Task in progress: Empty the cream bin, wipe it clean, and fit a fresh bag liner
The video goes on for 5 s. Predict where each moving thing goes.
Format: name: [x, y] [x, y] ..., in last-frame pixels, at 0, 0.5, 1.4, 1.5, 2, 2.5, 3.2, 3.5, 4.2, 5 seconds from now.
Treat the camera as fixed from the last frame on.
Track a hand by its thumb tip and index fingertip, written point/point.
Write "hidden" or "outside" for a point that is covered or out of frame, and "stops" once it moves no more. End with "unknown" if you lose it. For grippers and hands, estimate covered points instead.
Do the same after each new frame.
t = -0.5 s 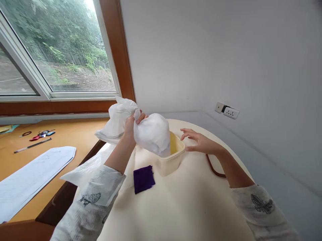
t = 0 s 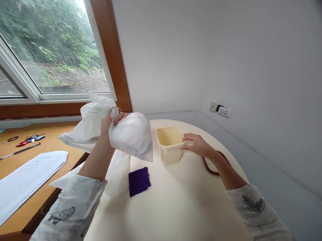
small filled white plastic bag: [128, 134] [140, 157] [141, 195] [140, 195] [142, 191] [143, 192] [137, 196] [138, 199] [134, 199] [144, 185]
cream plastic bin: [170, 145] [187, 136] stops
left hand: [121, 109]/[114, 118] [146, 130]/[139, 134] [164, 175]/[155, 176] [165, 175]/[156, 176] [157, 176]/[163, 160] [159, 168]/[161, 162] [149, 180]/[154, 192] [153, 183]/[160, 199] [150, 182]/[162, 186] [158, 164]/[159, 152]
right hand: [182, 147]/[186, 145] [195, 138]/[196, 135] [167, 158]/[161, 158] [167, 160]/[167, 162] [173, 176]/[173, 174] [164, 175]/[157, 154] [180, 159]/[169, 158] [169, 192]/[159, 152] [184, 165]/[183, 170] [175, 167]/[180, 176]

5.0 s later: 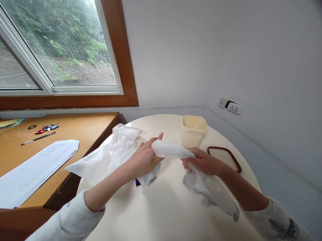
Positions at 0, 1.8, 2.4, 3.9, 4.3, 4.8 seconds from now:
small filled white plastic bag: [150, 174] [172, 163] [175, 161] [169, 149] [168, 153] [165, 156]
left hand: [165, 155]/[166, 144] [174, 143]/[182, 136] [179, 152]/[178, 138] [169, 145]/[171, 147] [173, 143]/[172, 146] [166, 135]/[164, 143]

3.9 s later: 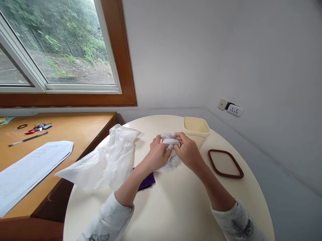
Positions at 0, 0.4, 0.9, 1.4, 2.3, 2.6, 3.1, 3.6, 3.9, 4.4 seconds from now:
small filled white plastic bag: [171, 154] [170, 159] [166, 163] [159, 155] [160, 126] [160, 130] stops
cream plastic bin: [196, 131] [196, 131] [196, 131] [196, 131] [196, 131] [196, 131] [196, 131] [192, 135] [192, 142] [187, 149]
purple cloth: [147, 181] [147, 181] [147, 181] [147, 181] [147, 181] [147, 181] [147, 181] [147, 181] [145, 175] [160, 186]
left hand: [170, 150]/[172, 152] [175, 148]/[175, 152] [167, 139]/[165, 148] [163, 135]/[165, 141] [126, 121]/[129, 122] [124, 121]/[127, 121] [122, 121]/[125, 121] [141, 139]/[144, 141] [150, 188]/[153, 187] [155, 183]/[153, 176]
right hand: [178, 146]/[173, 140] [174, 143]/[174, 141] [171, 147]/[172, 148] [164, 149]/[162, 143] [164, 119]/[165, 117] [164, 121]/[165, 118] [171, 116]/[171, 115] [200, 139]/[198, 137] [199, 145]/[199, 148] [200, 159]/[195, 150]

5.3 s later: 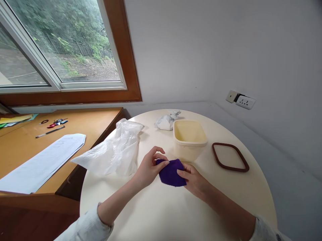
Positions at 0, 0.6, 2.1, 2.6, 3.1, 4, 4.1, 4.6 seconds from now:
cream plastic bin: [189, 139] [187, 139] [174, 160] [172, 159] [178, 165] [179, 162] [179, 162] [178, 157]
purple cloth: [172, 172] [215, 151] hidden hidden hidden hidden [178, 155] [187, 170]
left hand: [169, 160]/[164, 156] [179, 154]/[167, 126] [175, 185]/[161, 151] [175, 183]/[160, 149] [181, 188]/[166, 155] [179, 176]/[172, 157] [178, 175]/[172, 156] [176, 175]/[172, 142]
right hand: [177, 171]/[171, 168] [222, 144]/[215, 139] unknown

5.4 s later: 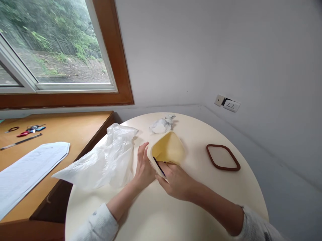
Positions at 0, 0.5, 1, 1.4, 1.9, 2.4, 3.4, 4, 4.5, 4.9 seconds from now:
cream plastic bin: [165, 155] [169, 160] [169, 161] [169, 157] [166, 156] [167, 153] [168, 156] [169, 158] [167, 154] [166, 155]
purple cloth: [159, 167] [161, 159] [166, 161] [166, 176] [173, 167] [166, 168] [161, 162] [169, 164] [170, 173] [175, 169]
left hand: [164, 164]/[149, 146] [167, 171]/[156, 152] [165, 168]/[158, 152] [166, 168]/[156, 147] [162, 170]/[154, 141] [163, 166]/[154, 146] [161, 161]/[154, 146] [161, 162]/[156, 147] [162, 162]/[151, 142] [163, 169]/[150, 141]
right hand: [159, 177]/[156, 169] [162, 172]/[159, 174] [168, 165]/[162, 164] [170, 190]/[160, 181] [179, 173]/[168, 167] [173, 173]/[162, 165] [163, 171]/[159, 173] [173, 171]/[168, 165] [179, 176]/[165, 169] [183, 171]/[171, 169]

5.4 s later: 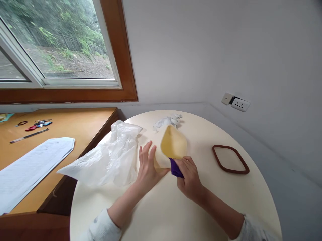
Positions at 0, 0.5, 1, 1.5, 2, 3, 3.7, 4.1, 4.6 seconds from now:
cream plastic bin: [170, 147] [170, 150] [169, 152] [173, 156] [176, 162] [177, 162] [177, 166] stops
purple cloth: [176, 168] [175, 171] [183, 161] [219, 145] [188, 139] [212, 150] [165, 148] [181, 146] [154, 152]
left hand: [168, 165]/[156, 146] [163, 163]/[154, 144] [164, 168]/[152, 140] [167, 181]/[154, 141] [168, 186]/[158, 144] [167, 186]/[156, 142] [172, 187]/[157, 143] [172, 187]/[157, 144] [167, 186]/[161, 148]
right hand: [180, 170]/[170, 162] [178, 178]/[166, 170] [191, 165]/[179, 161] [215, 139]/[212, 142] [194, 141]/[185, 142] [214, 144]/[215, 151] [166, 144]/[172, 149] [180, 139]/[181, 143] [157, 156]/[150, 159]

